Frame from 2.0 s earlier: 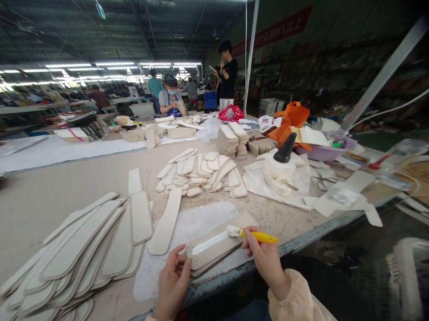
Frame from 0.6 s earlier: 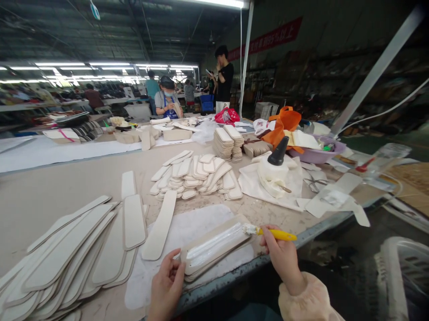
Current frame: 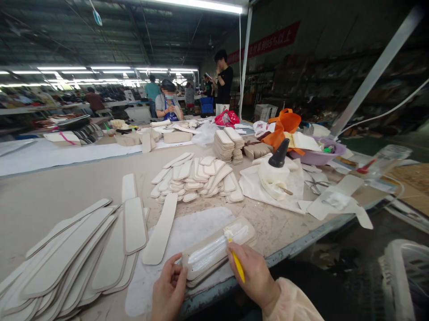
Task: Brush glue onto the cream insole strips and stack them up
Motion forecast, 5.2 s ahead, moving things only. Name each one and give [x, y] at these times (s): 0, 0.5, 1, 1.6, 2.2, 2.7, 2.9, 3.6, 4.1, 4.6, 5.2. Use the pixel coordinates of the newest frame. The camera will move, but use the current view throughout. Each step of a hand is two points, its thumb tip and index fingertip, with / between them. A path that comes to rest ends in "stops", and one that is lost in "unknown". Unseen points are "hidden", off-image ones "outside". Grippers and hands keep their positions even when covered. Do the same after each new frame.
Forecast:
yellow-handled glue brush: [235, 256] [242, 254] [249, 253] [213, 262] [217, 262] [238, 252] [226, 257] [234, 259] [235, 257] [264, 243] [274, 241]
cream insole strip: [161, 228] [161, 228] [161, 228] [161, 228] [161, 228] [161, 228] [161, 228] [161, 228] [161, 228] [162, 225] [151, 231]
left hand: [187, 268]/[181, 257] [187, 268]/[180, 256] [187, 268]/[181, 256] [186, 267]/[179, 254] [185, 268]/[179, 255] [184, 267]/[179, 254] [184, 268]/[178, 254] [183, 268]/[179, 254] [182, 267]/[178, 254] [166, 255]/[162, 246] [142, 240]/[149, 240]
right hand: [232, 255]/[227, 249] [236, 255]/[232, 248] [245, 250]/[240, 245] [208, 260]/[203, 260] [213, 261]/[207, 260] [230, 251]/[228, 247] [220, 257]/[216, 253] [227, 258]/[223, 253] [227, 256]/[224, 254] [256, 242]/[252, 234] [266, 240]/[261, 230]

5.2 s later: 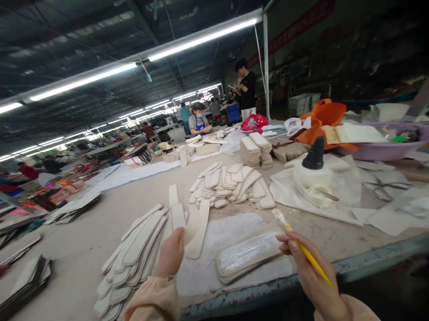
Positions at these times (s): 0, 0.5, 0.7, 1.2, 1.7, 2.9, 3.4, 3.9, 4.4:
yellow-handled glue brush: [302, 247] [304, 238] [297, 226] [282, 228] [286, 233] [291, 233] stops
cream insole strip: [190, 228] [257, 252] [255, 240] [248, 244] [249, 248] stops
left hand: [184, 234]/[189, 236] [229, 254]/[231, 259] [226, 249]/[227, 243] [221, 253]/[219, 244] [220, 254]/[219, 245] [220, 253]/[219, 248] [221, 255]/[218, 253] [224, 258]/[219, 256] [221, 256]/[216, 254]
right hand: [292, 245]/[287, 234] [285, 233]/[293, 228] [278, 228]/[289, 223] [268, 232]/[276, 229] [273, 234]/[279, 230] [281, 236]/[283, 229] stops

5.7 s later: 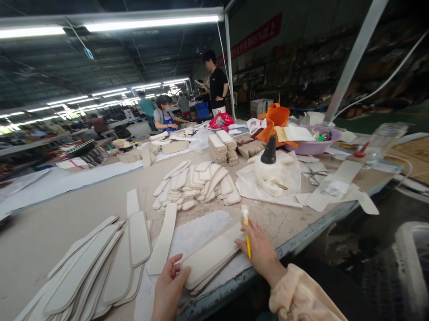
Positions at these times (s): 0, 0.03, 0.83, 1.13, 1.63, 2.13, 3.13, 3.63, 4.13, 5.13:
yellow-handled glue brush: [247, 235] [250, 233] [249, 249] [252, 249] [246, 250] [255, 235] [209, 261] [235, 242] [235, 243] [238, 245]
tan insole backing strip: [214, 256] [214, 256] [214, 256] [216, 256] [203, 250] [202, 248] [208, 259] [211, 256] [210, 258] [209, 261]
cream insole strip: [213, 254] [213, 254] [213, 257] [215, 257] [203, 250] [201, 246] [207, 258] [210, 255] [209, 257] [208, 260]
left hand: [189, 265]/[181, 257] [188, 265]/[181, 257] [195, 228]/[190, 217] [199, 229]/[197, 222] [180, 225]/[175, 220] [171, 239]/[167, 234] [186, 267]/[184, 272] [182, 265]/[180, 272] stops
right hand: [238, 241]/[240, 233] [240, 239]/[242, 231] [232, 253]/[241, 249] [233, 254]/[243, 248] [232, 260]/[238, 249] [240, 238]/[247, 232] [203, 285]/[205, 266] [227, 253]/[228, 242] [227, 253]/[229, 244] [231, 250]/[231, 240]

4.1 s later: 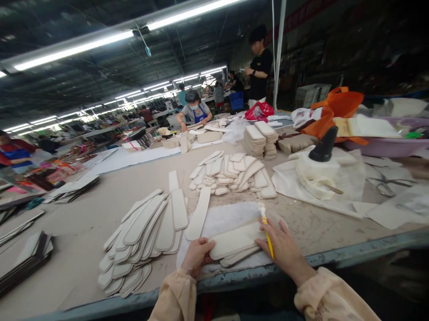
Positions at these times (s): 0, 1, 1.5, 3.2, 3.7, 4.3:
yellow-handled glue brush: [267, 234] [271, 235] [273, 233] [282, 237] [298, 225] [266, 242]
tan insole backing strip: [241, 239] [240, 241] [241, 238] [137, 227] stops
cream insole strip: [241, 238] [239, 240] [240, 238] [137, 225] stops
tan insole backing strip: [246, 248] [246, 248] [246, 248] [246, 248] [253, 230] [246, 230]
left hand: [217, 241]/[212, 245] [218, 240]/[213, 245] [217, 241]/[211, 245] [156, 247]/[144, 235] [236, 262]/[227, 235] [229, 257]/[221, 231]
right hand: [258, 240]/[260, 232] [263, 238]/[264, 230] [264, 238]/[265, 228] [274, 238]/[270, 229] [289, 225]/[289, 217] [263, 240]/[255, 238]

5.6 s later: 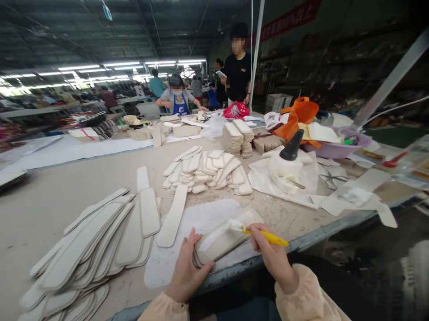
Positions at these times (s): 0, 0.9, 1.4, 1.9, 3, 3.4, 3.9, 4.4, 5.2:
yellow-handled glue brush: [260, 234] [275, 225] [252, 247] [274, 233] [284, 220] [262, 211] [257, 212] stops
cream insole strip: [173, 216] [173, 216] [173, 216] [173, 213] [237, 233] [226, 228] [224, 232] stops
left hand: [208, 261]/[199, 236] [206, 259]/[199, 237] [207, 258]/[200, 234] [180, 244]/[176, 233] [206, 235]/[208, 242] [201, 232]/[196, 243] [199, 235]/[195, 242] [196, 246]/[194, 240] [199, 247]/[196, 241]
right hand: [254, 230]/[248, 232] [268, 219]/[264, 224] [246, 246]/[240, 244] [270, 226]/[261, 224] [271, 220]/[277, 211] [248, 213]/[257, 207] [245, 214]/[252, 208] [245, 215]/[250, 208] [247, 217]/[247, 208]

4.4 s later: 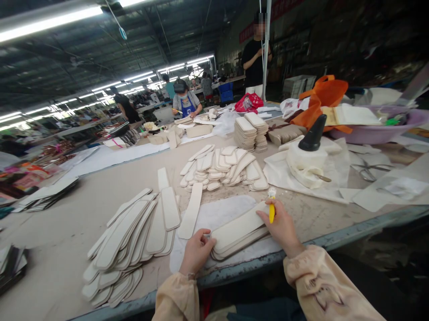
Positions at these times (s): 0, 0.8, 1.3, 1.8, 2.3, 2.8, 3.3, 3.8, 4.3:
yellow-handled glue brush: [272, 208] [270, 209] [269, 209] [246, 230] [277, 210] [310, 212] [319, 215] [319, 212] [305, 210]
tan insole backing strip: [241, 233] [243, 230] [246, 231] [250, 229] [248, 230] [267, 220] [272, 232] [280, 233] [269, 232]
cream insole strip: [240, 228] [238, 229] [237, 230] [240, 229] [237, 230] [251, 214] [257, 219] [251, 224] [248, 226]
left hand: [213, 239]/[210, 233] [215, 240]/[213, 235] [217, 239]/[213, 235] [216, 238]/[212, 234] [218, 240]/[212, 235] [215, 216]/[217, 212] [223, 225]/[222, 218] [221, 233]/[218, 224] [219, 236]/[218, 228]
right hand: [260, 210]/[266, 203] [262, 212]/[262, 203] [264, 211]/[261, 202] [238, 246]/[240, 232] [268, 214]/[270, 209] [288, 207]/[298, 206] [297, 207]/[308, 205] [298, 208]/[306, 208] [288, 207]/[297, 207]

